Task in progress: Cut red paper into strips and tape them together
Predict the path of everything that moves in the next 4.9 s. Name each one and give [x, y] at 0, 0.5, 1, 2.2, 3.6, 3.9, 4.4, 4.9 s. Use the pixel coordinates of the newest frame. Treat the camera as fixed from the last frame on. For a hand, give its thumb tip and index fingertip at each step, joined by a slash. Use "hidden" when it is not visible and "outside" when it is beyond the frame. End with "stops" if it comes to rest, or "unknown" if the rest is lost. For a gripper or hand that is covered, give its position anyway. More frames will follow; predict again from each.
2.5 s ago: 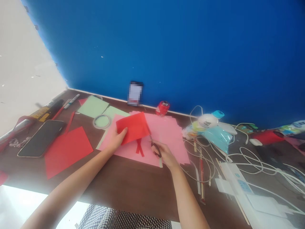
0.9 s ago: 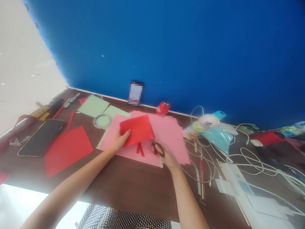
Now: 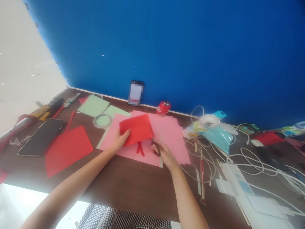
left hand: [130, 129]/[130, 128] [131, 130]/[132, 129] [131, 130]/[131, 129] [131, 130]/[131, 129] [132, 131]/[133, 132] [132, 131]/[133, 132] [133, 131]/[133, 132] [134, 133]/[135, 134]
right hand: [153, 144]/[151, 148] [155, 143]/[155, 150] [154, 143]/[157, 151] [153, 145]/[152, 140] [153, 143]/[153, 137] [153, 144]/[153, 137] [153, 143]/[154, 137] [154, 142]/[155, 135]

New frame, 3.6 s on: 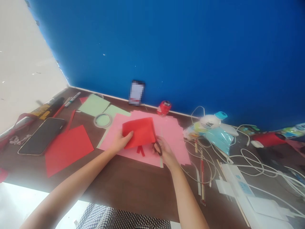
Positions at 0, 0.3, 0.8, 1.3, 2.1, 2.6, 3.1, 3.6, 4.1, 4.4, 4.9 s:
red paper sheet: [139, 133] [139, 132] [139, 133] [141, 134] [141, 135] [142, 137] stops
left hand: [133, 131]/[133, 132] [133, 131]/[133, 132] [134, 131]/[134, 132] [135, 133]/[135, 134] [135, 133]/[135, 135] stops

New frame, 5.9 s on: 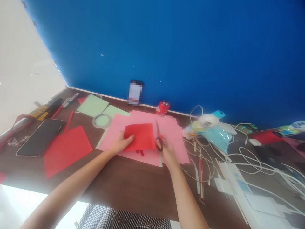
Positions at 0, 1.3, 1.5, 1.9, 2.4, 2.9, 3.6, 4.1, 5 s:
red paper sheet: [140, 137] [134, 130] stops
black-handled scissors: [159, 140] [153, 147] stops
thin red paper strip: [158, 130] [168, 139] stops
left hand: [134, 135]/[135, 134] [129, 129]/[130, 127] stops
right hand: [157, 139]/[158, 135] [152, 146]/[149, 147] [153, 146]/[149, 147] [153, 146]/[149, 147] [153, 145]/[149, 146] [152, 147]/[150, 147] [153, 150]/[149, 146] [152, 149]/[149, 145] [151, 149]/[150, 143]

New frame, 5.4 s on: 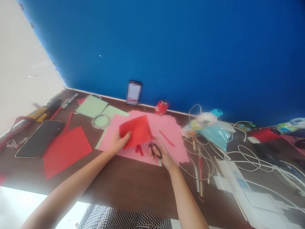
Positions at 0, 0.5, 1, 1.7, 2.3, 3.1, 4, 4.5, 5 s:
red paper sheet: [136, 132] [135, 132] [135, 131] [137, 133] [137, 133] [139, 136] [139, 136] [139, 136] [140, 138]
left hand: [130, 131]/[132, 130] [130, 131]/[131, 129] [130, 131]/[130, 128] [132, 133]/[133, 133] [132, 133]/[133, 132] [134, 135]/[134, 135] [134, 135]/[134, 136] stops
right hand: [153, 145]/[150, 139] [153, 145]/[151, 138] [151, 147]/[151, 138] [153, 145]/[152, 133] stops

